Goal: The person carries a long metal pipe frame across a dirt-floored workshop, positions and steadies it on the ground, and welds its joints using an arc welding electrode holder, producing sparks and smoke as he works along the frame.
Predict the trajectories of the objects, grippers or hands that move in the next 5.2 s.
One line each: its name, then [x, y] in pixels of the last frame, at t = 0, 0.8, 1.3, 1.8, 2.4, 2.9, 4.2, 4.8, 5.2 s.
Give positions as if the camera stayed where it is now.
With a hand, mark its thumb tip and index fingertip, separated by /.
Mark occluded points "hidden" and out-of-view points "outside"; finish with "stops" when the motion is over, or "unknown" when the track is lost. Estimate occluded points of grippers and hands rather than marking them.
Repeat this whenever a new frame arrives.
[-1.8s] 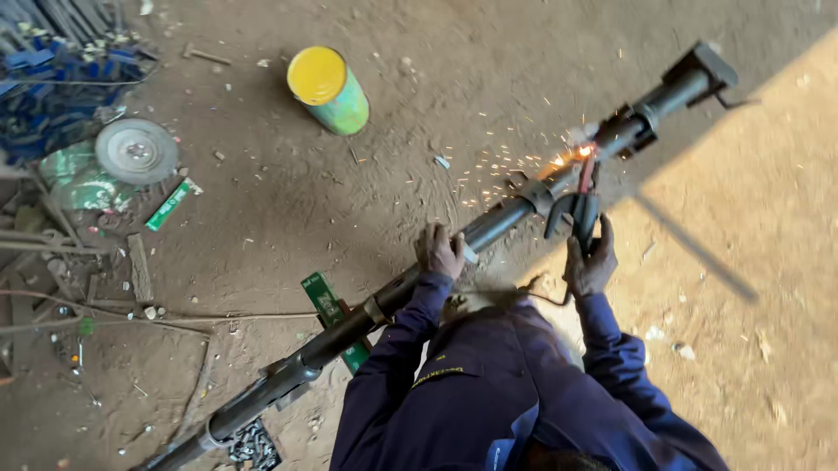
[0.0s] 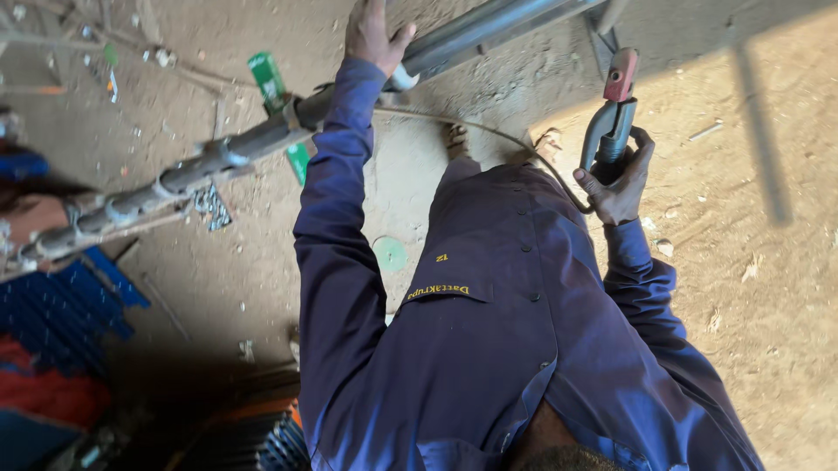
welding electrode holder with red tip: [611, 128] [492, 144] [441, 162] [427, 157] [425, 153] [423, 151] [421, 152] [476, 156] [512, 135]
long metal pipe with collars: [340, 94] [303, 109] [283, 115] [274, 124] [273, 122] [275, 122] [272, 122] [281, 119] [302, 116]
left hand: [407, 39]/outside [399, 96]/[390, 43] [396, 93]/[384, 44] [388, 94]/[375, 51] [385, 95]/[372, 53] [386, 96]/[374, 53] [381, 90]/[374, 54] [385, 99]/[376, 60] [384, 104]/[375, 65]
right hand: [571, 170]/[627, 135] [469, 188]/[511, 139] [416, 204]/[459, 163] [404, 201]/[447, 160] [402, 196]/[443, 157] [400, 195]/[440, 157] [399, 194]/[438, 154] [441, 192]/[489, 158] [487, 187]/[528, 139]

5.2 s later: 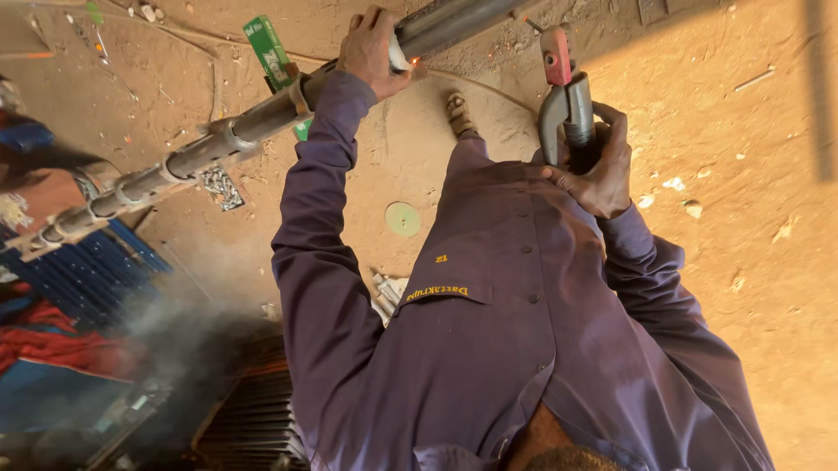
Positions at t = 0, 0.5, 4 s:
welding electrode holder with red tip: [571, 105] [612, 31] outside
long metal pipe with collars: [314, 89] [361, 66] hidden
right hand: [538, 168]/[591, 108] [582, 118]/[641, 20] outside

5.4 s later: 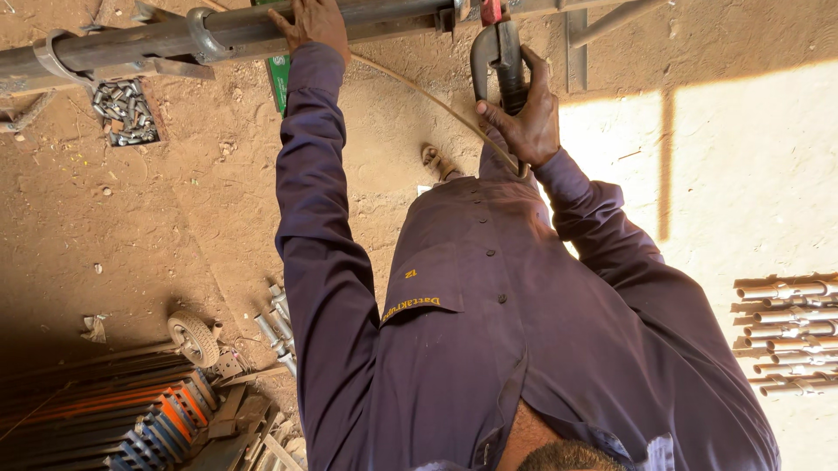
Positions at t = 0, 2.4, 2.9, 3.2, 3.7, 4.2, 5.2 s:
welding electrode holder with red tip: [501, 60] [498, 64] [522, 63] [511, 66] [414, 92] [390, 113] [478, 97]
long metal pipe with collars: [347, 18] hidden hidden outside [372, 5] [372, 5] [348, 14]
right hand: [475, 106]/[526, 46] [471, 106]/[519, 52] [513, 115]/[542, 47] [505, 127]/[531, 53] [408, 146]/[437, 79] [375, 169]/[413, 105] [450, 154]/[501, 95]

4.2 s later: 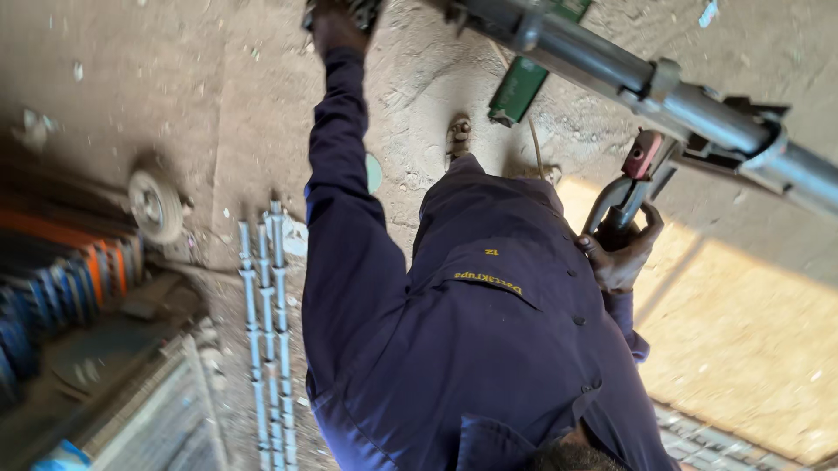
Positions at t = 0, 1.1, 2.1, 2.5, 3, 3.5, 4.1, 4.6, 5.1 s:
welding electrode holder with red tip: [623, 199] [695, 229] [716, 203] [716, 179] [711, 171] [710, 163] [709, 158] [710, 154] [707, 151]
long metal pipe with collars: [628, 76] [611, 68] [626, 77] [610, 66] [605, 64] [596, 56] stops
small metal lug: hidden [752, 111] [774, 114] stops
left hand: [350, 1]/outside [674, 76]/[679, 74] [648, 47]/[659, 29] [546, 39]/[556, 5] [549, 41]/[557, 15] stops
right hand: [580, 236]/[640, 201] [642, 259]/[708, 237] [665, 244]/[736, 205] [666, 220]/[742, 175] [661, 209]/[738, 164] [663, 203]/[737, 159] [661, 201]/[734, 157] [662, 199]/[734, 154] [660, 195]/[732, 150]

